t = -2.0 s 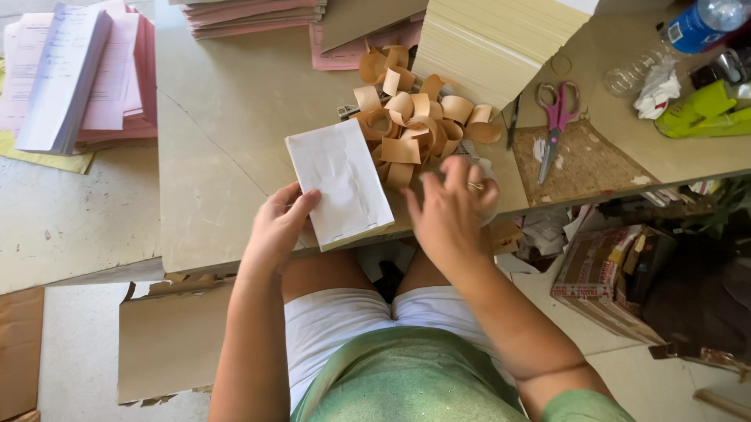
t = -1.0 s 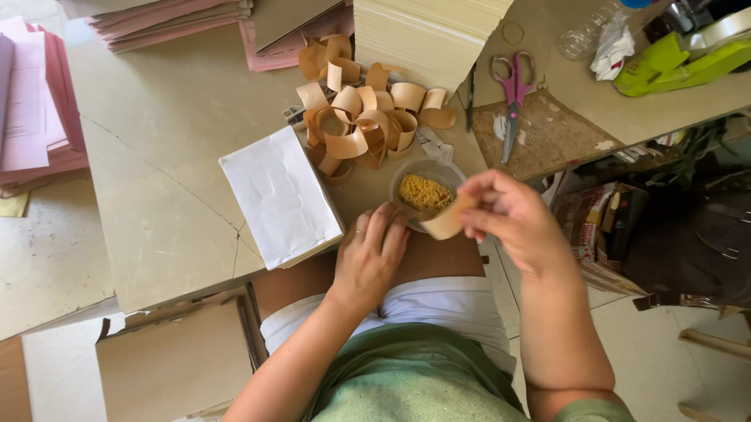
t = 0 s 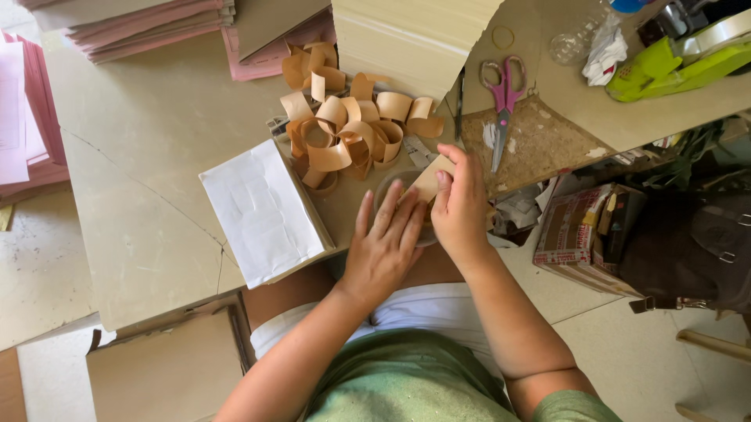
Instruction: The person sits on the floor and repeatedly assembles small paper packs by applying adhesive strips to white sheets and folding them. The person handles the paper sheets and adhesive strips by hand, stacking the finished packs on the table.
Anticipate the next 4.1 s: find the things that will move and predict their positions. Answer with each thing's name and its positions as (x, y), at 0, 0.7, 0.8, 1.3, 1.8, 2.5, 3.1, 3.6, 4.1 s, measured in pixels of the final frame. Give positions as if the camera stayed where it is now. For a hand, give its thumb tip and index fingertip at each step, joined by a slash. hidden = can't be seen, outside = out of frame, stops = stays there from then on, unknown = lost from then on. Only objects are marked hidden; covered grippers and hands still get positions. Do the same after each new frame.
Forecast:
brown gummed tape strip: (431, 178) (445, 202) (437, 207) (405, 196) (407, 191) (368, 277) (290, 286) (297, 278) (296, 273)
left hand: (421, 241)/(424, 203) (427, 212)/(411, 166) (424, 215)/(411, 210) (401, 209)/(383, 218) (399, 213)/(387, 218) (341, 280)/(334, 286) (256, 298)/(255, 313) (257, 291)/(255, 312) (257, 283)/(255, 306)
right hand: (446, 168)/(440, 144) (460, 201)/(467, 179) (458, 203)/(467, 177) (389, 244)/(406, 195) (403, 222)/(401, 208) (389, 263)/(385, 264) (321, 262)/(329, 273) (333, 252)/(345, 264) (334, 246)/(350, 261)

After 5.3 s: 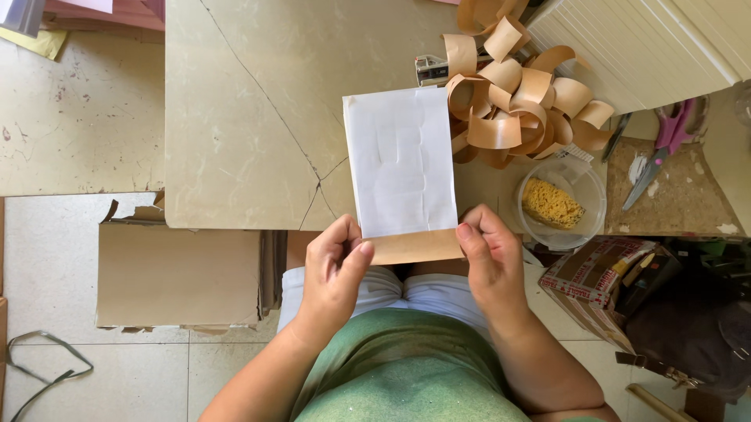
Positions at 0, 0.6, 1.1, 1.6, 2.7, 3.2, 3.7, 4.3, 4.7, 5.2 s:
white paper pad: (401, 166) (401, 166) (401, 166) (411, 194) (393, 211) (401, 208) stops
brown gummed tape strip: (413, 246) (409, 245) (423, 243) hidden hidden hidden (397, 141) (380, 144) (395, 140) (395, 141)
left hand: (371, 241)/(358, 260) (371, 232)/(357, 258) (411, 256)/(416, 246) (423, 303)/(432, 296) (380, 142)/(378, 145) (390, 158)/(390, 142) (413, 195)/(417, 170) (409, 200)/(414, 174) (407, 196)/(420, 170) (406, 197)/(412, 169)
right hand: (462, 225)/(462, 248) (442, 220)/(464, 240) (448, 270)/(440, 239) (439, 291)/(435, 278) (404, 140)/(415, 144) (411, 152)/(409, 139) (440, 126)/(439, 113) (370, 149)/(383, 137) (430, 137)/(440, 125) (355, 151)/(366, 144)

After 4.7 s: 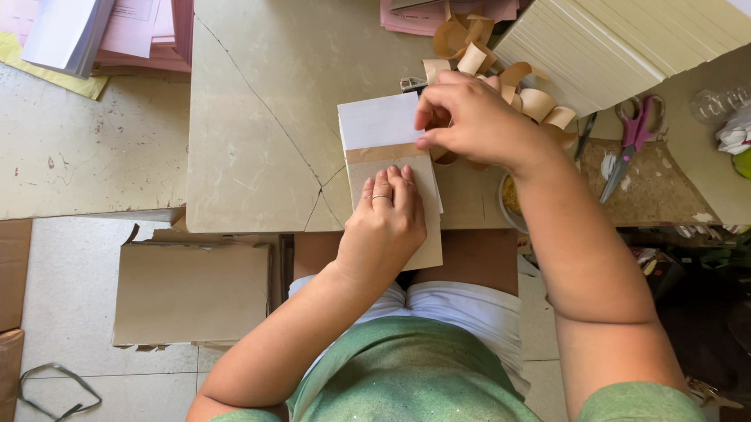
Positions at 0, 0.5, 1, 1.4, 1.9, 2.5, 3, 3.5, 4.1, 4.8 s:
white paper pad: (393, 209) (395, 211) (393, 204) (371, 243) (383, 244) (284, 191) (246, 195) (254, 190) stops
brown gummed tape strip: (387, 151) (386, 150) (384, 149) (457, 225) (458, 237) (324, 136) (247, 146) (251, 138) stops
brown gummed tape strip: hidden hidden hidden hidden hidden hidden (499, 130) (489, 261) (535, 191) (560, 182)
left hand: (397, 194)/(407, 171) (396, 195)/(400, 170) (424, 221)/(453, 199) (330, 242)/(334, 214) (345, 240)/(351, 211) (236, 211)/(231, 188) (254, 219)/(183, 214) (434, 293)/(432, 293) (538, 258)/(536, 210) (562, 243)/(548, 199)
right hand: (416, 144)/(424, 133) (351, 160)/(361, 153) (479, 135)/(493, 138) (503, 209)/(453, 179) (461, 205)/(459, 213) (448, 238)/(439, 191) (487, 135)/(484, 144) (500, 260)/(486, 235) (545, 182)/(554, 180) (584, 168)/(586, 172)

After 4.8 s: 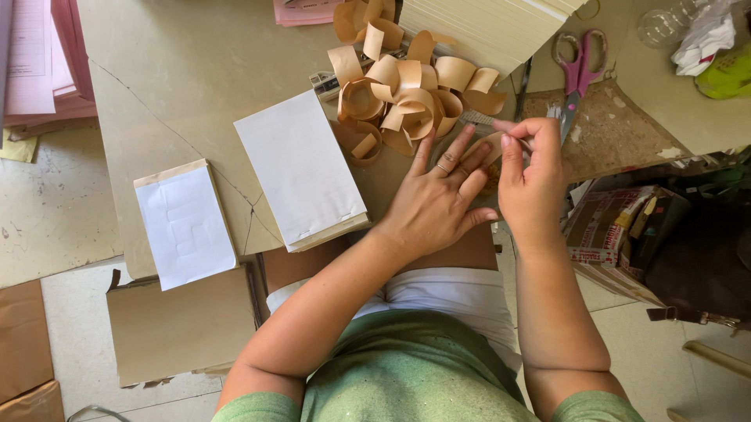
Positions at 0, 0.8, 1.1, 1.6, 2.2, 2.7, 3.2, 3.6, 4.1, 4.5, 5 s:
brown gummed tape strip: (489, 152) (479, 154) (463, 176) (426, 227) (337, 246) (337, 235) (337, 236) (335, 236) (336, 233) (328, 232) (311, 230)
left hand: (501, 217)/(484, 171) (458, 178)/(438, 187) (454, 184)/(434, 195) (422, 251)/(399, 254) (295, 258)/(297, 268) (296, 248)/(296, 265) (295, 247)/(296, 264) (294, 247)/(295, 264) (292, 238)/(288, 261) (306, 227)/(286, 260) (300, 262)/(281, 237)
right hand: (511, 132)/(512, 136) (436, 223)/(464, 164) (455, 193)/(453, 167) (417, 291)/(410, 203) (378, 225)/(378, 234) (375, 208)/(382, 225) (373, 207)/(382, 226) (371, 207)/(382, 225) (389, 189)/(390, 215) (331, 208)/(372, 203) (363, 232)/(333, 202)

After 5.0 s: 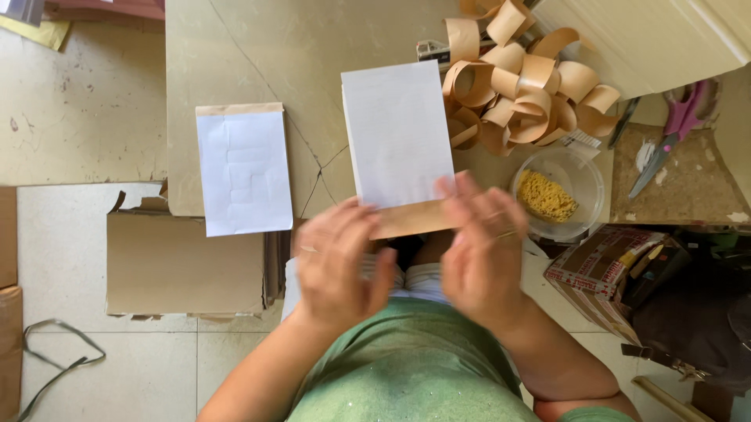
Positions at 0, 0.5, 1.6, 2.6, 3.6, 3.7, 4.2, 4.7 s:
white paper pad: (398, 138) (398, 138) (404, 216) (406, 213) (406, 209) (406, 207) (405, 205) (228, 181)
brown gummed tape strip: (412, 218) (428, 211) hidden hidden (385, 141) (385, 141) (401, 139) (270, 109)
left hand: (393, 248)/(380, 218) (414, 223)/(422, 217) (403, 142)/(397, 120) (406, 169)/(400, 141) (416, 201)/(424, 182) (417, 202)/(427, 179) (433, 233)/(459, 202) (178, 215)/(160, 187)
right hand: (461, 232)/(447, 195) (472, 240)/(448, 210) (403, 140)/(423, 145) (420, 157)/(412, 140) (358, 143)/(370, 137) (384, 141)/(395, 134) (479, 140)/(489, 138) (477, 160)/(469, 139)

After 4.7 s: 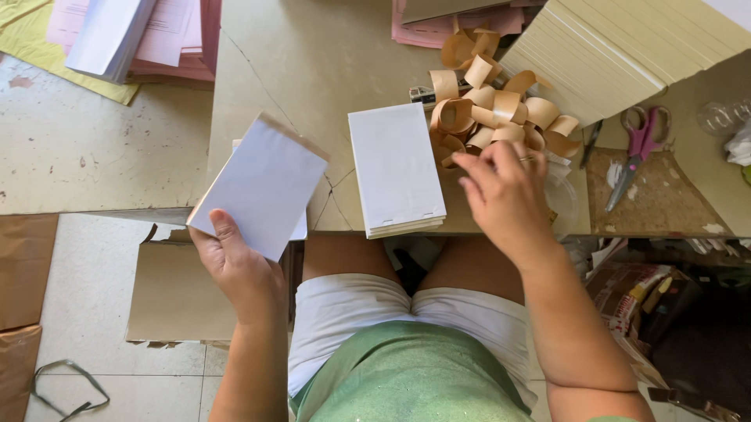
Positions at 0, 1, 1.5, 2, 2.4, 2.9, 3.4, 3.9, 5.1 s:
brown gummed tape strip: (295, 136) (255, 140) stops
brown gummed tape strip: hidden (468, 184) (531, 222) (555, 189) (566, 203) (516, 216) (466, 229) (417, 242) (409, 228)
left hand: (221, 209)/(208, 189) (404, 252)/(376, 217) (514, 249)/(513, 234) (549, 248)/(550, 199) (550, 211)/(549, 176) (512, 215)/(493, 217) (505, 240)/(492, 247) (376, 247)/(378, 253) (367, 232)/(369, 245)
right hand: (464, 177)/(456, 159) (476, 211)/(478, 213) (552, 203)/(548, 205) (562, 171)/(559, 172) (607, 178)/(593, 180) (503, 226)/(525, 194) (499, 239)/(504, 204) (456, 231)/(454, 245) (441, 212)/(451, 231)

